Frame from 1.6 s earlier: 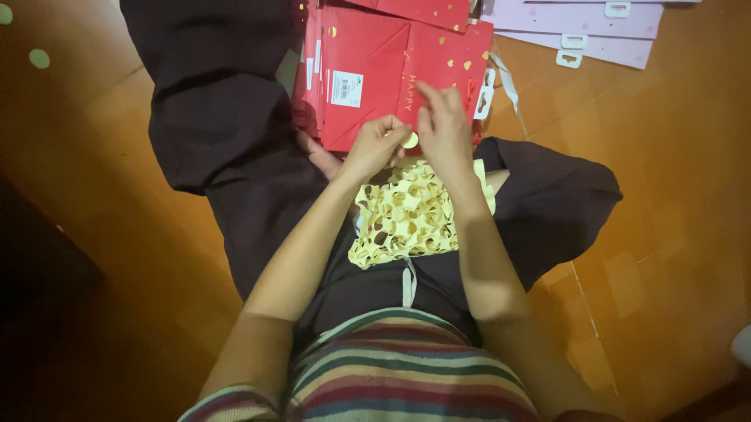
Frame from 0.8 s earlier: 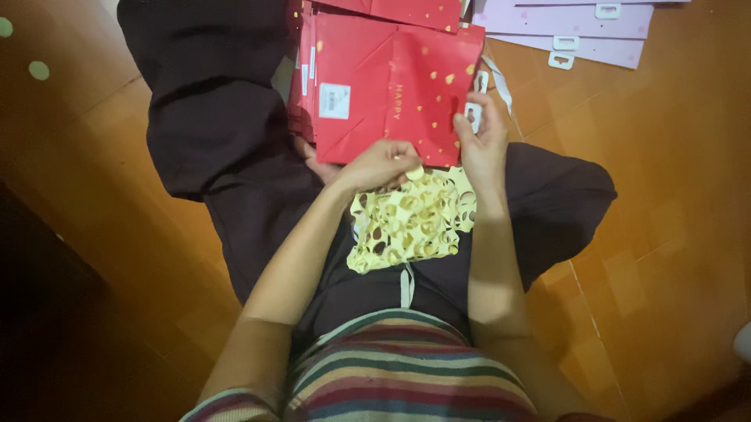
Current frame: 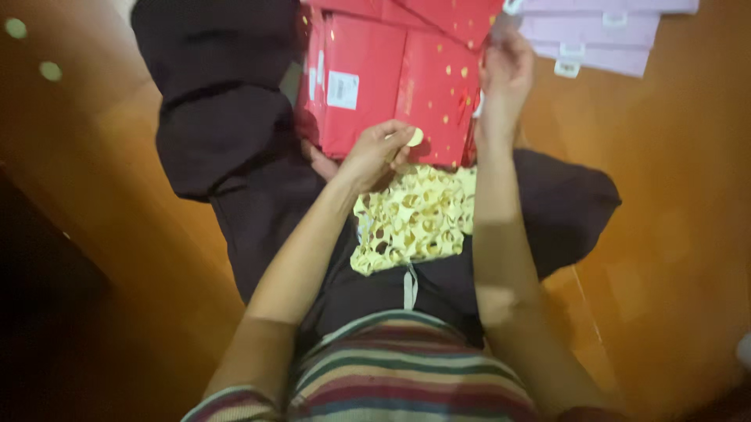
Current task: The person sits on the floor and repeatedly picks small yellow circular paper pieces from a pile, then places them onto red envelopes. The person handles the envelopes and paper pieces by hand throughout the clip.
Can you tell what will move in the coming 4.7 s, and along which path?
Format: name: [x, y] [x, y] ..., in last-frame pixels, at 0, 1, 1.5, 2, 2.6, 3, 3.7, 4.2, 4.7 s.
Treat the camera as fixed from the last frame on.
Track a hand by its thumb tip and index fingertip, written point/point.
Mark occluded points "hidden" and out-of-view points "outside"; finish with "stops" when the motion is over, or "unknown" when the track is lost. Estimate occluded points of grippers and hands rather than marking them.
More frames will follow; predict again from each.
bunch of yellow round stickers: [413, 137] [398, 115] [404, 123] [405, 122] [398, 126] [396, 127] [415, 149] stops
left hand: [412, 133]/[417, 141] [401, 119]/[406, 124] [408, 128]/[414, 131] [393, 113]/[403, 114] [403, 122]/[405, 122] [401, 120]/[404, 123] [412, 139]/[411, 150] [415, 148]/[410, 159] [415, 147]/[409, 159]
right hand: [497, 47]/[513, 24] [419, 121]/[415, 105] [416, 120]/[416, 108] [422, 120]/[421, 111] [420, 123]/[416, 110] [416, 126]/[416, 117] [426, 111]/[423, 98] [414, 111]/[402, 97] [412, 113]/[401, 95]

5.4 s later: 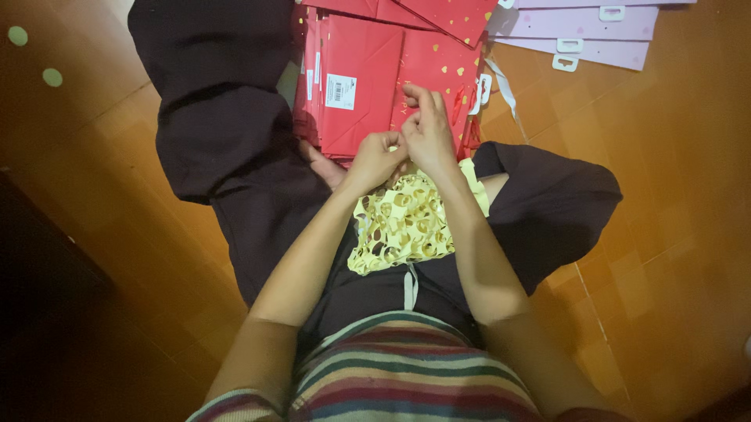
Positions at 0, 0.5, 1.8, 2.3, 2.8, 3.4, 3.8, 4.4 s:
red gift bag with gold hearts: [400, 88] [400, 88] [395, 92] [415, 60] [416, 24] stops
bunch of yellow round stickers: [394, 149] [392, 149] [415, 158] [420, 164] [402, 139] [382, 111] [390, 103] [382, 109]
left hand: [409, 146]/[405, 157] [407, 149]/[405, 156] [414, 149]/[408, 162] [420, 153]/[413, 166] [393, 118]/[405, 126] [386, 100]/[394, 83] [387, 105]/[399, 102] [379, 101]/[389, 96]
right hand: [415, 120]/[406, 87] [407, 135]/[394, 105] [449, 126]/[461, 107] [482, 105]/[482, 100] [494, 58]/[509, 32] [380, 215]/[380, 203] [410, 111]/[405, 97] [392, 113]/[390, 89]

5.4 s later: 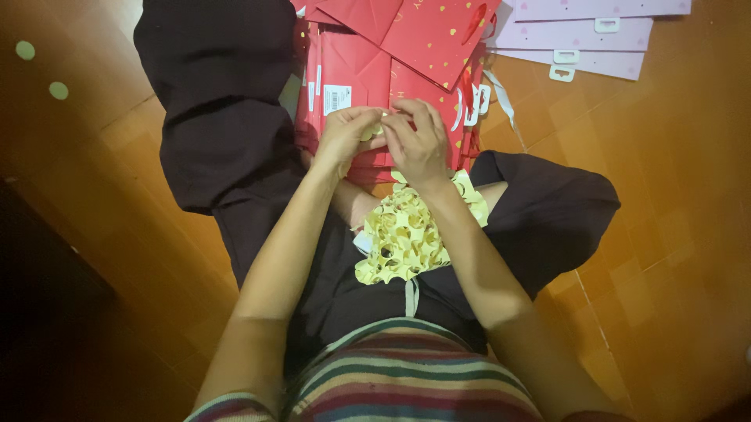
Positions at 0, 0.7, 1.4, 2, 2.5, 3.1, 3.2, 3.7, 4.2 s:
red gift bag with gold hearts: [411, 30] [411, 30] [411, 30] [411, 30] [437, 6] [456, 10] stops
bunch of yellow round stickers: [373, 129] [360, 108] [372, 120] hidden hidden [375, 115] [369, 112] [357, 105] [355, 105]
left hand: [374, 110]/[385, 114] [359, 100]/[366, 94] [369, 115]/[378, 98] [378, 134]/[378, 94] [381, 136]/[392, 100] [370, 112]/[383, 104] [362, 108]/[376, 103] [350, 98]/[363, 96] [348, 97]/[362, 96]
right hand: [387, 125]/[388, 117] [410, 114]/[400, 101] [403, 122]/[394, 102] [403, 121]/[397, 94] [422, 89]/[440, 30] [395, 118]/[399, 86] [384, 136]/[391, 94] [371, 170]/[373, 116] [371, 167]/[375, 115]

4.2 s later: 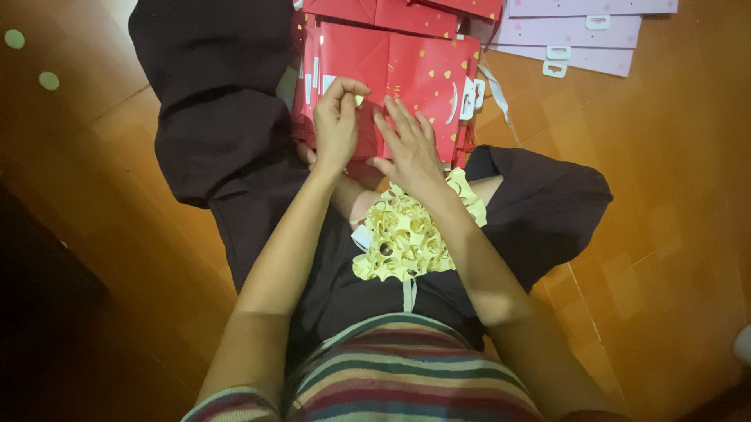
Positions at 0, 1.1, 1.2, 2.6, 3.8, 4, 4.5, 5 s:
red gift bag with gold hearts: [392, 94] [391, 98] [390, 98] [437, 39] stops
bunch of yellow round stickers: [358, 101] [356, 103] [343, 96] [381, 103] [382, 113] [380, 112] [385, 111] [388, 113]
left hand: [351, 93]/[366, 92] [344, 93]/[358, 90] [332, 87]/[347, 84] [379, 103]/[381, 97] [379, 102]/[386, 99] [384, 108]/[390, 95] [386, 109]/[391, 103] [389, 111]/[393, 106]
right hand: [373, 164]/[378, 112] [374, 164]/[367, 122] [376, 163]/[364, 121] [404, 102]/[399, 86] [409, 136]/[409, 135] [411, 127]/[411, 129] [418, 189]/[419, 188] [416, 173]/[426, 162]

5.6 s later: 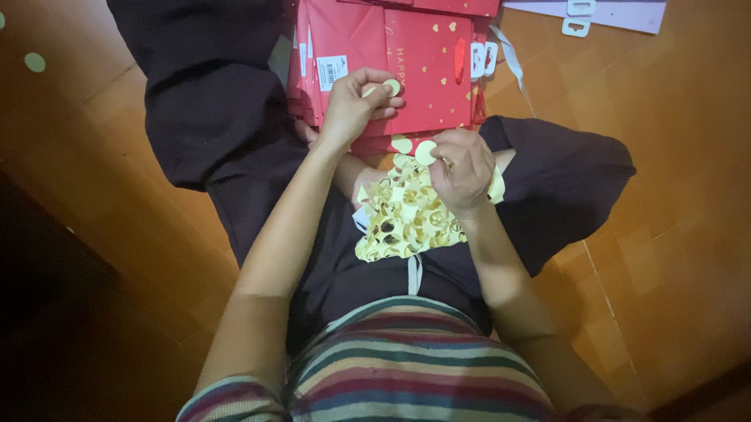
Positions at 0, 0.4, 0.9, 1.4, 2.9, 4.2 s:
bunch of yellow round stickers: [386, 88] [386, 90] [402, 117] [396, 104] [374, 95] hidden
pair of yellow round stickers: [426, 152] [423, 138] [419, 126] [409, 104] hidden hidden
left hand: [387, 85]/[391, 79] [388, 87]/[395, 79] [408, 107]/[419, 108] [401, 105]/[406, 94] [373, 86]/[373, 84] [375, 106]/[381, 62]
right hand: [439, 149]/[439, 149] [442, 139]/[435, 132] [432, 128]/[418, 109] [429, 110]/[421, 84] [408, 67]/[406, 59] [404, 74]/[400, 51]

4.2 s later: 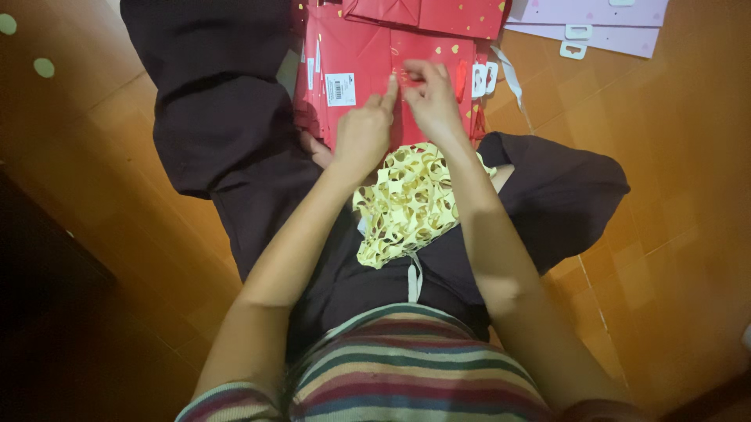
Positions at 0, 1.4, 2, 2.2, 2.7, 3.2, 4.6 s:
red gift bag with gold hearts: [395, 88] [397, 81] [406, 63] [448, 45] [450, 5] stops
bunch of yellow round stickers: hidden [387, 117] [409, 123] [412, 124] [403, 92] [373, 103] [393, 101]
left hand: [383, 118]/[390, 77] [384, 103]/[392, 90] [409, 112]/[422, 106] [411, 115]/[422, 105] [400, 99]/[397, 71] [362, 70]/[381, 64] [396, 94]/[402, 99]
right hand: [412, 89]/[408, 66] [459, 81]/[475, 55] [501, 56]/[509, 46] [554, 10]/outside [428, 76]/[426, 65] [412, 106]/[407, 104] [412, 104]/[399, 82]

